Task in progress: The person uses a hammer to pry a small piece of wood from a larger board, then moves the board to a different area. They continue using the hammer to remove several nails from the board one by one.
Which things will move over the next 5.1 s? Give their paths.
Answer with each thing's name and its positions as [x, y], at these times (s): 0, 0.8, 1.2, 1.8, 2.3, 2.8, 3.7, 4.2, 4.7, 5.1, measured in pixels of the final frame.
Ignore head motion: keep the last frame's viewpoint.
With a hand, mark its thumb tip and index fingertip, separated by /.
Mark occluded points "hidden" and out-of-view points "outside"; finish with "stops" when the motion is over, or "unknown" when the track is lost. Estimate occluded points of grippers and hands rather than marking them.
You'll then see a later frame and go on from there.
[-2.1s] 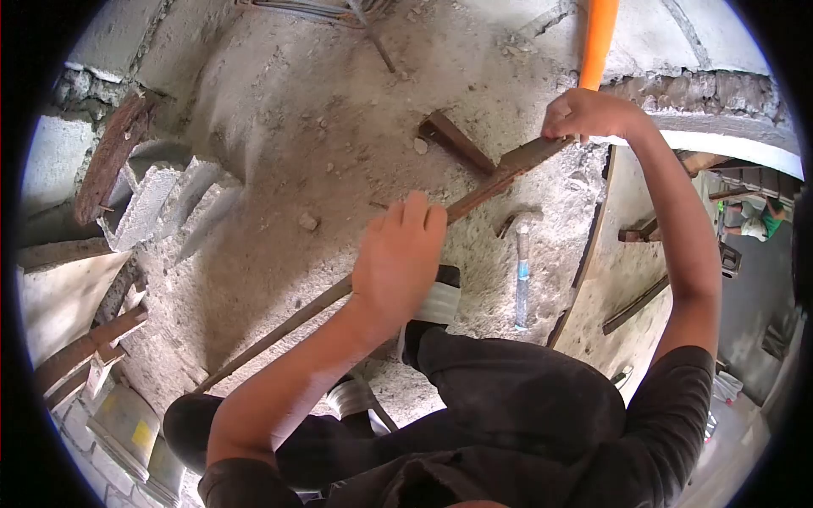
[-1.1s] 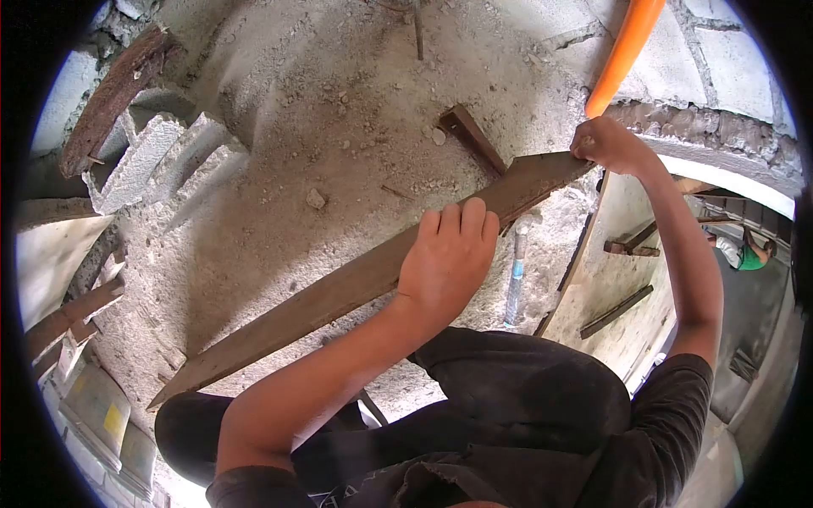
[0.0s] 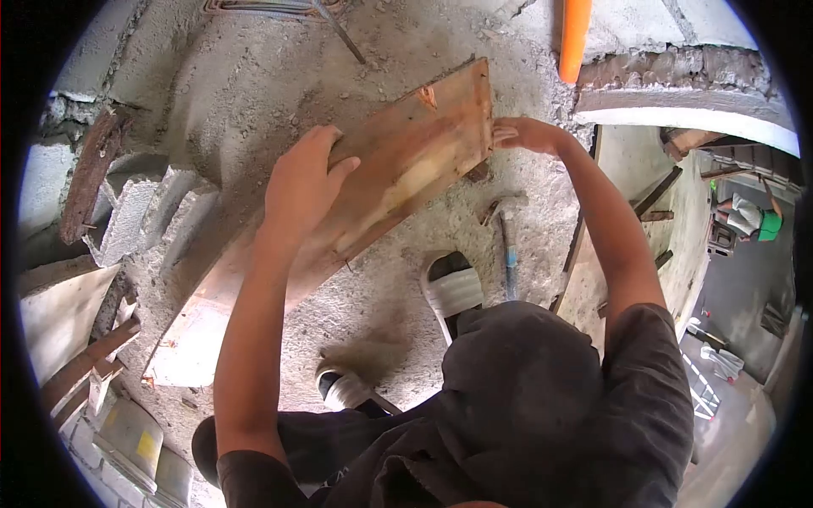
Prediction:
long plywood board: [333, 210] [303, 274] [372, 218] [395, 227] [401, 237] [402, 235] [367, 184] [356, 175] [332, 187] [329, 191]
claw hammer with blue band: [511, 248] [511, 248] [511, 248] [511, 248] [511, 248] [511, 248] [511, 248] [511, 240] [550, 224] [529, 201]
left hand: [354, 161]/[338, 137] [388, 209]/[370, 189] [390, 203]/[369, 184] [397, 241]/[389, 218] [446, 275]/[449, 249] [450, 271]/[455, 255] [335, 136]/[321, 122] [364, 132]/[347, 101] [433, 176]/[446, 139] [431, 173]/[442, 136]
right hand: [497, 143]/[487, 125] [492, 151]/[484, 138] [491, 150]/[483, 139] [497, 155]/[487, 143] [492, 111]/[476, 94] [492, 108]/[472, 94] [508, 135]/[499, 125] [506, 248]/[518, 241] [544, 231]/[555, 232] [520, 224]/[527, 237]

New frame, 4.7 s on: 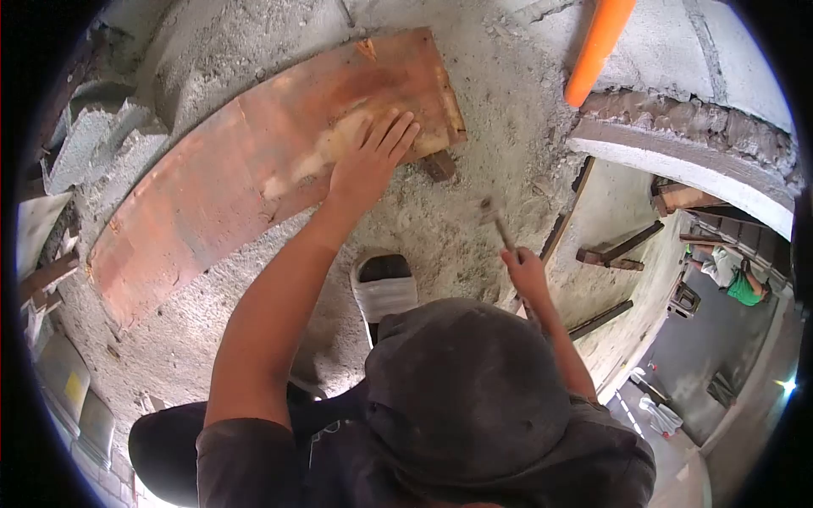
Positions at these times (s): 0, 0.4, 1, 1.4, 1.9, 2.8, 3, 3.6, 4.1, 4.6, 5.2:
long plywood board: [273, 152] [269, 157] [277, 153] [267, 154] [273, 157] [237, 123] [224, 131] [245, 110] [262, 93] [280, 75] [270, 66]
claw hammer with blue band: [511, 248] [491, 217] [557, 195] [514, 194] [537, 195] [549, 214] [571, 201] [570, 145] [599, 162] [605, 104] [575, 96]
left hand: [389, 164]/[413, 125] [387, 160]/[409, 121] [386, 159]/[412, 120] [386, 158]/[409, 120] [387, 158]/[409, 120] [398, 89]/[414, 56] [400, 81]/[427, 39] [430, 53]/[450, 24] [471, 59]/[480, 28] [485, 48]/[487, 22] [479, 24]/[481, 8]
right hand: [502, 253]/[514, 257] [476, 239]/[480, 255] [510, 210]/[510, 226] [488, 217]/[490, 230] [498, 210]/[498, 226] [534, 228]/[519, 209] [560, 206]/[543, 180] [560, 110]/[556, 117] [595, 113]/[581, 136] [613, 51]/[597, 64] [562, 17]/[557, 50]

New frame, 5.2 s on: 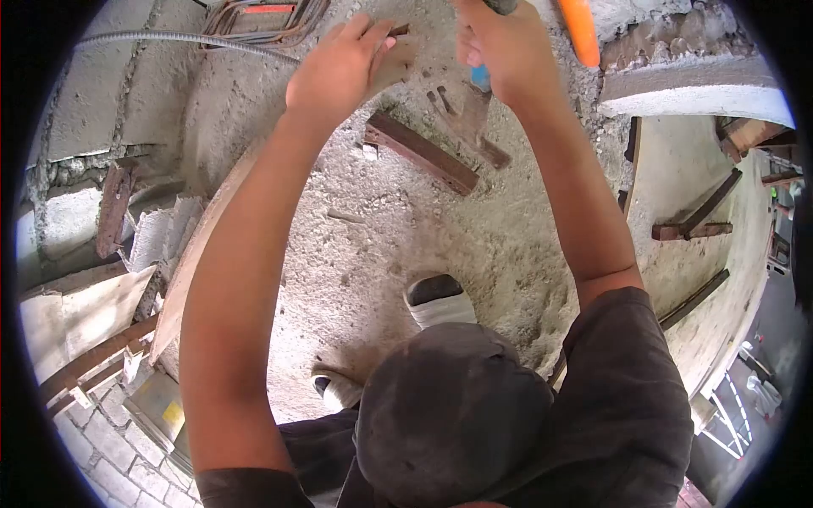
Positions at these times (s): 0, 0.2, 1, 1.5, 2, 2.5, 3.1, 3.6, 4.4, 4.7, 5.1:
long plywood board: [239, 171] [240, 158] [241, 139] [296, 175] [307, 225] [290, 227] [301, 224] [311, 236] [317, 237] [323, 246] [325, 246]
claw hammer with blue band: [480, 74] [485, 50] [518, 225] [544, 220] [574, 228] [519, 206] [525, 203] [523, 196] [510, 193] [507, 196] [517, 201]
left hand: [391, 43]/[389, 25] [381, 32]/[378, 15] [379, 12]/[349, 8] [372, 8]/[337, 7] [444, 91]/[415, 90] [437, 94]/[406, 103] [435, 95]/[407, 103] [425, 99]/[407, 108] [426, 120]/[399, 138] [421, 123]/[393, 140] [417, 122]/[388, 139]
right hand: outside/[467, 25] outside/[490, 14] [528, 254]/[514, 241] [537, 225]/[550, 219] [570, 229]/[558, 237] [507, 214]/[529, 202] [515, 221]/[532, 211] [518, 190]/[521, 187] [516, 196]/[518, 206] [508, 202]/[512, 200] [519, 205]/[517, 218]

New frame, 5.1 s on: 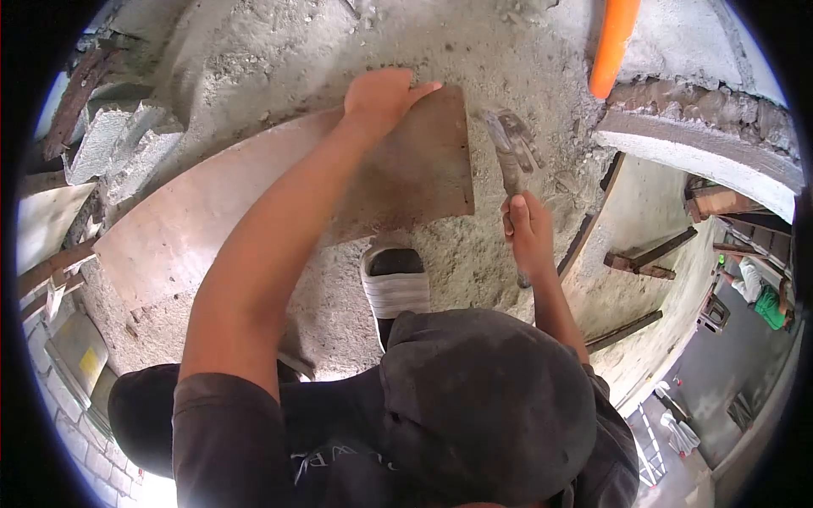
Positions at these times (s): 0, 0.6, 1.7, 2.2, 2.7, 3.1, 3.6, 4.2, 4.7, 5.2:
long plywood board: [292, 190] [290, 191] [269, 195] [285, 192] [294, 188] [294, 188] [284, 187] [276, 186] [283, 188] [284, 184]
claw hammer with blue band: [513, 193] [549, 163] [488, 143] [581, 257] [580, 259] [566, 269] [518, 194] [501, 272] [527, 239] [498, 188]
small rusty nail: hidden hidden hidden [516, 206] [503, 210] [500, 153] hidden hidden hidden hidden
left hand: [438, 86]/[397, 94] [423, 129]/[425, 87] [423, 129]/[423, 87] [427, 129]/[426, 88] [494, 219]/[495, 204] [501, 161]/[505, 161] [433, 162]/[433, 148] [433, 171]/[447, 150] [438, 185]/[461, 166] [429, 179]/[460, 163]
right hand: [517, 196]/[506, 209] [533, 162]/[536, 147] [430, 131]/[448, 147] [626, 253]/[605, 268] [629, 252]/[605, 271] [570, 248]/[566, 271] [498, 161]/[497, 193] [494, 249]/[496, 261] [518, 212]/[520, 233] [479, 155]/[477, 169]

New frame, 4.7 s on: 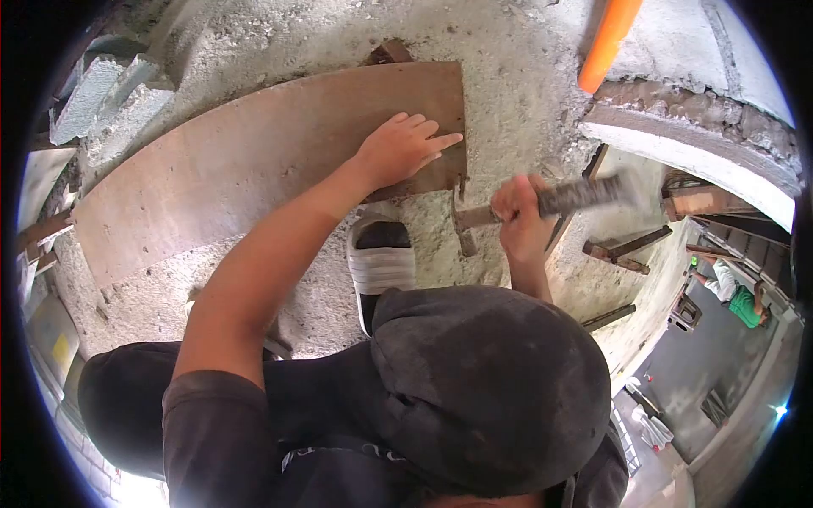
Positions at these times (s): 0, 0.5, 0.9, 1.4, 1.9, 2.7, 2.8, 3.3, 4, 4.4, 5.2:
long plywood board: [273, 152] [273, 150] [268, 158] [266, 156] [273, 153] [239, 167] [244, 168] [256, 160] [256, 160] [268, 158] [283, 154]
claw hammer with blue band: [527, 206] [501, 155] [493, 234] [507, 201] [500, 241] [545, 251] [565, 273] [552, 231] [533, 198] [529, 134] [537, 197]
small rusty nail: hidden hidden hidden hidden hidden hidden [513, 219] [463, 166] hidden hidden hidden
left hand: [435, 155]/[460, 137] [427, 149]/[459, 135] [427, 151]/[458, 137] [448, 74]/[438, 59] [460, 74]/[435, 60] [455, 72]/[429, 62] [454, 74]/[428, 65] [472, 155]/[451, 166] [399, 106]/[396, 139] [375, 78]/[375, 105] [365, 68]/[328, 65]
right hand: [520, 178]/[520, 199] [486, 122]/[481, 137] [486, 230]/[492, 241] [608, 166]/[585, 192] [567, 323]/[558, 313] [646, 317]/[634, 315] [675, 352]/[658, 342] [689, 308]/[671, 287] [662, 155]/[636, 184] [643, 81]/[628, 118] [550, 293]/[549, 234]

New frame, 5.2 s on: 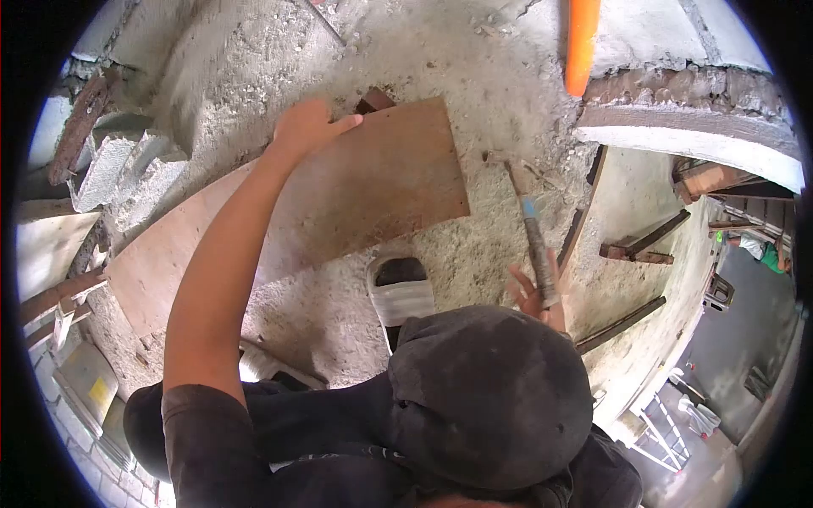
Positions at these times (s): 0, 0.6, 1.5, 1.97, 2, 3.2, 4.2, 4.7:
claw hammer with blue band: [531, 218] [529, 198] [511, 165] [498, 157] [501, 158] [496, 170] [531, 153] [528, 92]
left hand: [355, 122]/[321, 122] [359, 119]/[327, 138] [387, 115]/[353, 128] [387, 117]/[352, 118] [387, 117]/[352, 118] [388, 118]/[352, 124] [450, 97]/[413, 103] [452, 95]/[428, 101]
right hand: [551, 309]/[550, 250] [514, 208]/[514, 216] [510, 168]/[500, 198] [497, 159]/[495, 192] [501, 153]/[498, 188] [499, 170]/[497, 203] [523, 159]/[525, 149] [504, 69]/[513, 89]

